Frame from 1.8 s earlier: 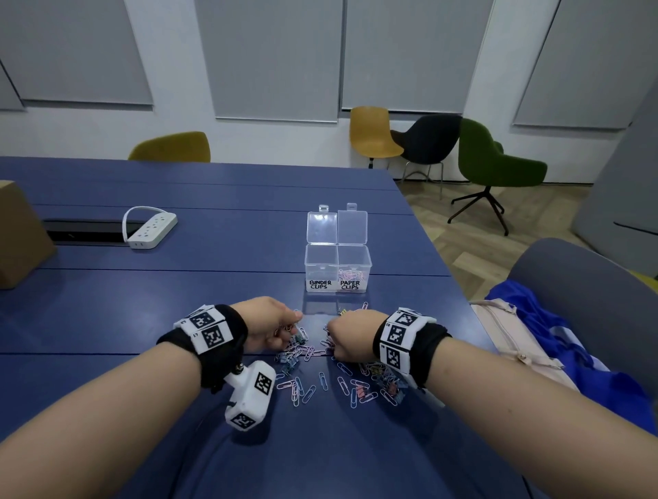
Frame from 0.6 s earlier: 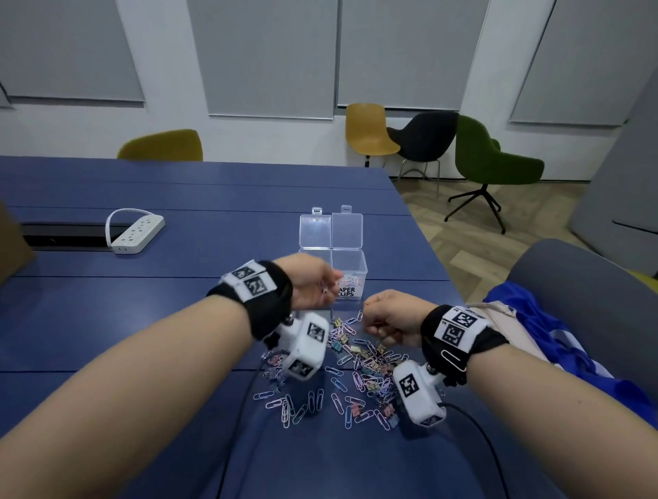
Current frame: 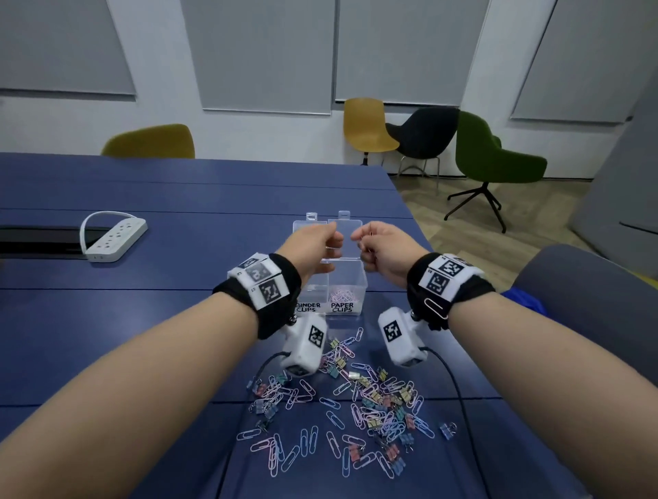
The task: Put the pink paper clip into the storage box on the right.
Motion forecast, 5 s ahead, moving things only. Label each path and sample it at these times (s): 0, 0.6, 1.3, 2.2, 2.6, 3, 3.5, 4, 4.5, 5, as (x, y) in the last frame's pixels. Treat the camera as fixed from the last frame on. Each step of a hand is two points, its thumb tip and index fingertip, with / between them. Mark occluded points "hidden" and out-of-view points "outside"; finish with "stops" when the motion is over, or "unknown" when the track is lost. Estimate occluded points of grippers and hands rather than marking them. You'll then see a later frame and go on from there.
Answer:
first bunch of pink paper clips: hidden hidden hidden hidden (402, 381) hidden hidden hidden (393, 370) hidden
left hand: (333, 222)/(343, 238) (298, 387)/(294, 351) (327, 453)/(338, 394) (353, 401)/(352, 399) (330, 373)/(333, 371) (326, 375)/(333, 389) (334, 457)/(340, 398) (347, 422)/(343, 408) (306, 353)/(303, 363) (314, 448)/(324, 391)
right hand: (369, 246)/(355, 239) (380, 280)/(372, 280) (420, 438)/(419, 402) (415, 401)/(407, 405) (405, 392)/(387, 378) (390, 417)/(379, 415) (382, 421)/(374, 410) (372, 415)/(373, 402) (394, 367)/(404, 372) (356, 388)/(361, 397)

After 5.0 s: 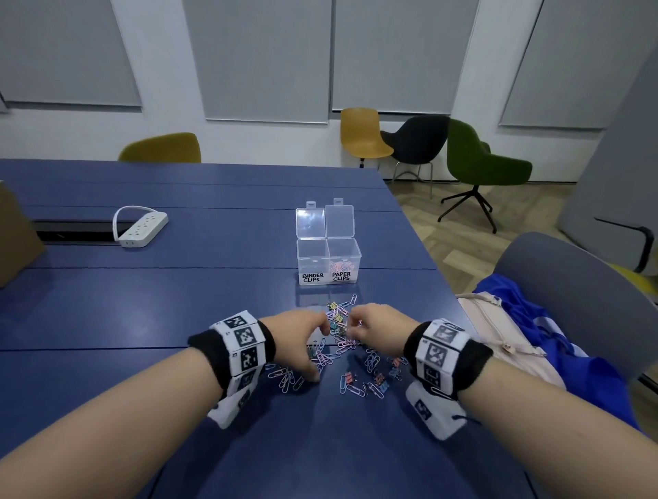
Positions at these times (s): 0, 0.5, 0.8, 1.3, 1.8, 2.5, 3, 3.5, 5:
first bunch of pink paper clips: hidden hidden hidden (366, 323) (321, 321) hidden hidden (335, 308) hidden
second bunch of pink paper clips: hidden hidden hidden hidden (272, 337) hidden hidden (252, 328) hidden
left hand: (317, 373)/(324, 336) (329, 348)/(326, 341) (330, 341)/(318, 340) (285, 331)/(282, 324) (274, 332)/(265, 331) (295, 379)/(285, 380) (288, 344)/(283, 352) (258, 319)/(256, 319) (299, 329)/(291, 328)
right hand: (350, 331)/(354, 337) (345, 342)/(340, 333) (343, 339)/(343, 334) (364, 317)/(364, 314) (327, 328)/(323, 336) (315, 355)/(317, 349) (322, 336)/(330, 342) (329, 301)/(329, 297) (310, 337)/(314, 339)

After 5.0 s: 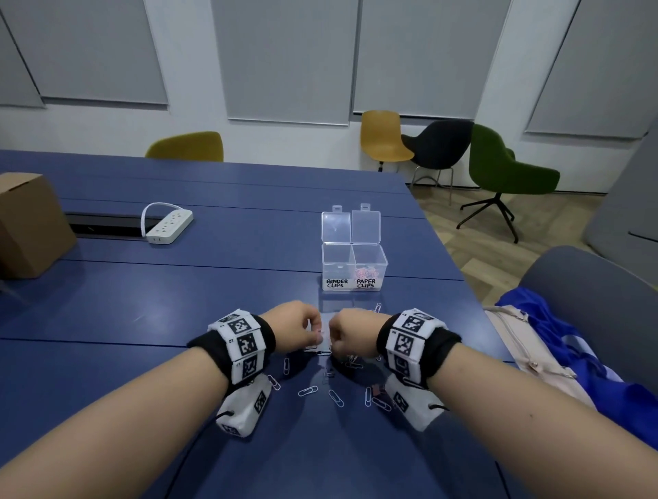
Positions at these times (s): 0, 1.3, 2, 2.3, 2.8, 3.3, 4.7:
first bunch of pink paper clips: hidden hidden hidden (382, 306) (396, 304) (390, 243) hidden
left hand: (324, 336)/(316, 335) (319, 307)/(323, 306) (336, 311)/(339, 311) (333, 321)/(325, 313) (331, 312)/(334, 320) (366, 239)/(371, 235) (345, 315)/(361, 323)
right hand: (335, 345)/(338, 348) (352, 355)/(348, 347) (373, 304)/(377, 309) (390, 316)/(393, 307) (405, 312)/(404, 305) (399, 250)/(398, 250) (430, 340)/(407, 334)

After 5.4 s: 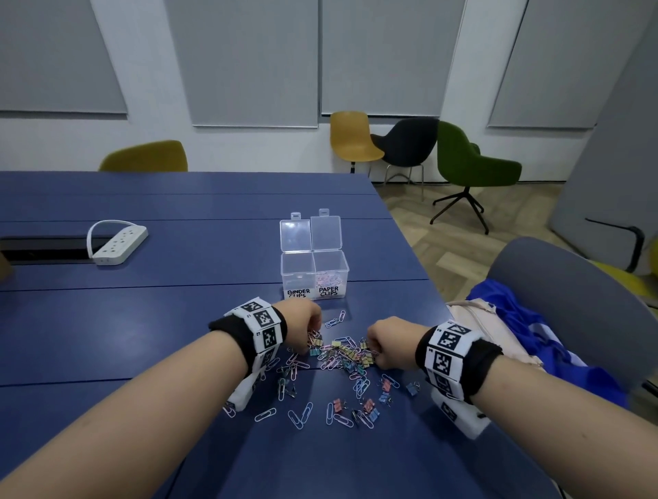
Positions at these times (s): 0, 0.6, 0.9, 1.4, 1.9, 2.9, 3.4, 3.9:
left hand: (306, 347)/(317, 329) (307, 333)/(304, 335) (299, 323)/(295, 323) (290, 330)/(295, 327) (310, 324)/(310, 330) (332, 319)/(322, 325) (278, 332)/(296, 324) (291, 336)/(295, 335)
right hand: (381, 358)/(379, 354) (387, 348)/(384, 341) (375, 348)/(375, 336) (363, 348)/(362, 337) (357, 334)/(358, 333) (339, 322)/(339, 321) (349, 296)/(351, 308) (337, 334)/(346, 331)

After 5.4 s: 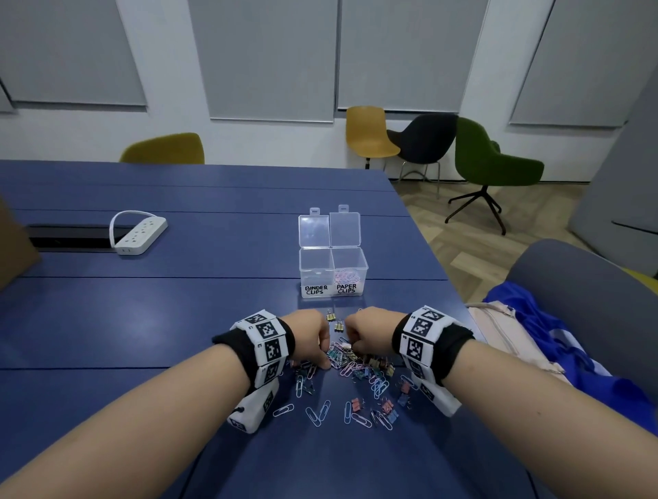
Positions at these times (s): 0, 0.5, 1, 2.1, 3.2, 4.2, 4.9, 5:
third bunch of pink paper clips: hidden hidden hidden hidden (268, 334) hidden hidden (238, 357)
left hand: (331, 367)/(324, 351) (337, 361)/(330, 350) (330, 361)/(328, 344) (319, 339)/(317, 341) (272, 329)/(280, 318) (287, 383)/(280, 368) (259, 342)/(259, 341) (250, 351)/(252, 348)
right hand: (355, 341)/(352, 336) (357, 351)/(353, 342) (363, 338)/(360, 334) (383, 384)/(375, 373) (364, 314)/(364, 323) (308, 369)/(304, 349) (311, 343)/(323, 350) (318, 329)/(322, 335)

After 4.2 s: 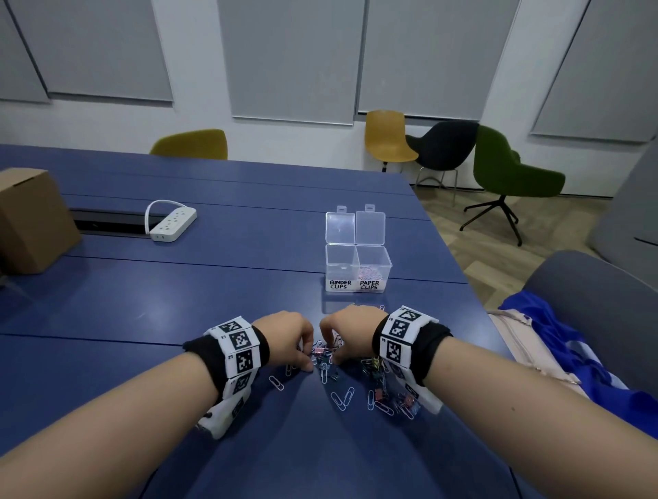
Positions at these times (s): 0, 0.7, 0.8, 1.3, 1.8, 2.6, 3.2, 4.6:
third bunch of pink paper clips: hidden hidden (269, 341) hidden hidden hidden hidden (291, 332)
fourth bunch of pink paper clips: hidden hidden hidden (371, 346) hidden hidden (378, 320) (392, 311)
left hand: (313, 369)/(307, 354) (288, 328)/(290, 327) (280, 336)/(283, 333) (280, 382)/(291, 361) (292, 385)/(290, 356) (286, 330)/(274, 342) (315, 298)/(298, 309) (299, 326)/(310, 328)
right hand: (333, 357)/(329, 338) (337, 333)/(348, 341) (345, 320)/(350, 325) (353, 326)/(358, 330) (334, 394)/(360, 385) (356, 356)/(368, 354) (362, 307)/(363, 310) (389, 308)/(391, 305)

